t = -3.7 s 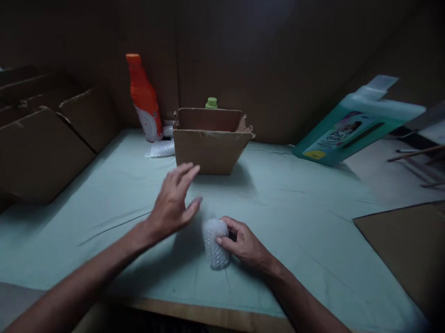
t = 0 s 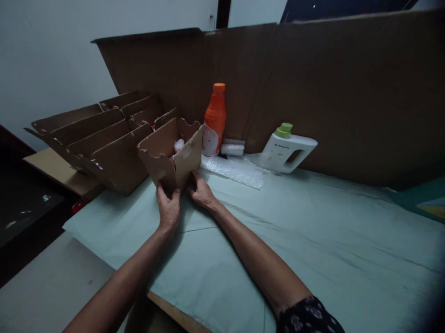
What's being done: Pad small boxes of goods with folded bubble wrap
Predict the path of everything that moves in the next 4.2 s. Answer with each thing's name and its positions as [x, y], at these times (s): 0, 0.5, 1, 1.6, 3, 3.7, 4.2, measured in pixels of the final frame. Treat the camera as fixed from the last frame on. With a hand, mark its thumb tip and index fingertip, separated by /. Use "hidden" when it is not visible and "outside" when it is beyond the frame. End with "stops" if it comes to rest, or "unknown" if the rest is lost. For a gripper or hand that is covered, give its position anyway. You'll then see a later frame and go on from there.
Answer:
cardboard box of red packets: [172, 155] [181, 137] stops
cardboard box of white and purple packs: hidden hidden hidden hidden hidden outside [256, 251]
rectangular bubble wrap strip: [240, 166] [240, 166] [249, 172] [267, 202] [336, 204] stops
rectangular bubble wrap sheet: [231, 172] [231, 172] [226, 172] [250, 217] [309, 214] stops
left hand: [178, 188]/[165, 176] [183, 160]/[177, 158] [195, 179]/[189, 167] [227, 220]/[224, 199] [243, 219]/[243, 204] [304, 263]/[297, 218] [223, 265]/[214, 242]
right hand: [188, 190]/[188, 170] [190, 188]/[185, 184] [227, 179]/[227, 173] [268, 232]/[263, 220] unknown

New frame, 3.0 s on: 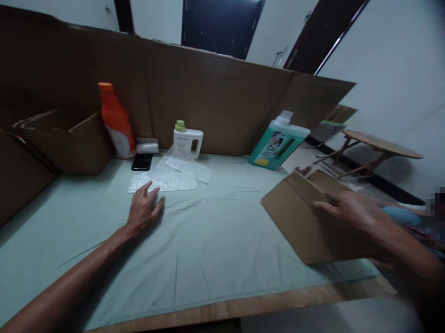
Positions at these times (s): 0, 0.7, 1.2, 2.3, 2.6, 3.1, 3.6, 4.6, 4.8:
cardboard box of white and purple packs: [316, 219] [239, 220] [165, 220] [134, 216] [139, 213] [139, 210] [171, 175] [174, 172] [174, 172]
rectangular bubble wrap strip: [189, 168] [189, 168] [189, 168] [190, 167] [196, 169] [241, 192] [241, 192] [188, 237] [182, 238]
left hand: [159, 200]/[159, 189] [194, 212]/[192, 184] [135, 244]/[128, 230] [120, 241]/[110, 238] [120, 240]/[110, 231] [116, 241]/[110, 231] [151, 195]/[144, 185] [155, 248]/[153, 218] [173, 250]/[169, 223]
right hand: [310, 200]/[319, 209] [276, 246]/[269, 235] unknown

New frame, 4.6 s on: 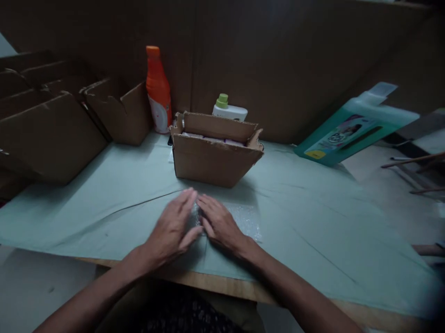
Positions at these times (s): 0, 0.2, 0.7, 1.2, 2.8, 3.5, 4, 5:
cardboard box of white and purple packs: [214, 152] [214, 152] [214, 152] [214, 152] [239, 179] [107, 157] [86, 140] [74, 137]
rectangular bubble wrap strip: [226, 220] [214, 219] [220, 222] [238, 125] [78, 133] stops
left hand: [191, 222]/[191, 195] [204, 227]/[201, 203] [188, 214]/[187, 210] unknown
right hand: [203, 217]/[194, 202] [213, 223]/[207, 206] [250, 220]/[248, 217] [296, 151]/[287, 142] [254, 194]/[256, 185] [146, 157]/[148, 142] [130, 160]/[129, 145] [125, 129]/[124, 131]

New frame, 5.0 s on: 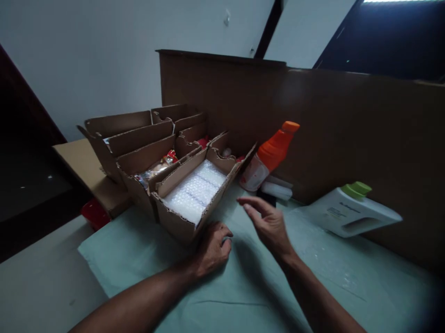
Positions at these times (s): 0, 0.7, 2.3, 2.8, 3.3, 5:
bunch of crumpled bubble wrap: hidden hidden hidden [141, 126] [190, 88] [295, 204]
right hand: [243, 204]/[236, 202] [154, 175]/[142, 174] unknown

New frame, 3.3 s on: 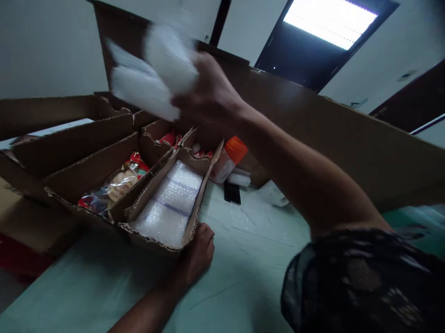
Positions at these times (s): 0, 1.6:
bunch of crumpled bubble wrap: [154, 72] [256, 192]
right hand: [171, 103]/[170, 75] [199, 142]/[198, 139]

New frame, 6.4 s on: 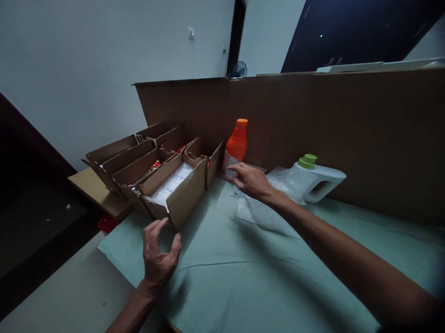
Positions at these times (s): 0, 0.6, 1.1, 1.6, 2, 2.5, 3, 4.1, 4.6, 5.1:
cardboard box of white and purple packs: [174, 190] [175, 222] [265, 268] [280, 238] [282, 241] [283, 239] [274, 237] [293, 232] stops
rectangular bubble wrap strip: [172, 184] [172, 184] [172, 184] [172, 184] [298, 234] [396, 181] outside outside [279, 327] outside
left hand: [177, 234]/[169, 220] [156, 254]/[132, 236] [227, 297]/[216, 270] [246, 252]/[238, 241] [244, 255]/[238, 243] [240, 254]/[237, 239] [247, 258]/[234, 238] [237, 321]/[234, 292] [271, 294]/[279, 281] [266, 295]/[282, 278]
right hand: [232, 177]/[225, 168] [208, 239]/[202, 236] outside [321, 297]/[309, 266] [404, 263]/[369, 252] [434, 219]/[402, 215] [353, 332]/[345, 290] outside/[255, 319] [285, 301]/[273, 282] [308, 322]/[290, 299]

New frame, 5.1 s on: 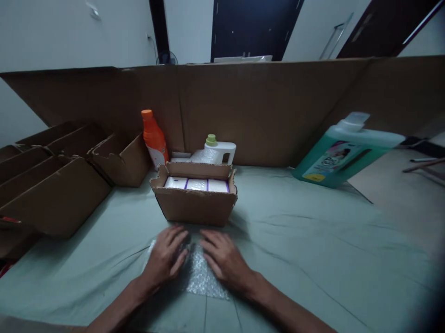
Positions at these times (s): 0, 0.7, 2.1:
rectangular bubble wrap strip: [195, 271] [192, 270] [208, 289]
left hand: [182, 251]/[191, 233] [174, 217]/[169, 199] [169, 289]/[185, 275]
right hand: [209, 254]/[200, 245] [229, 218]/[227, 208] [241, 296]/[225, 280]

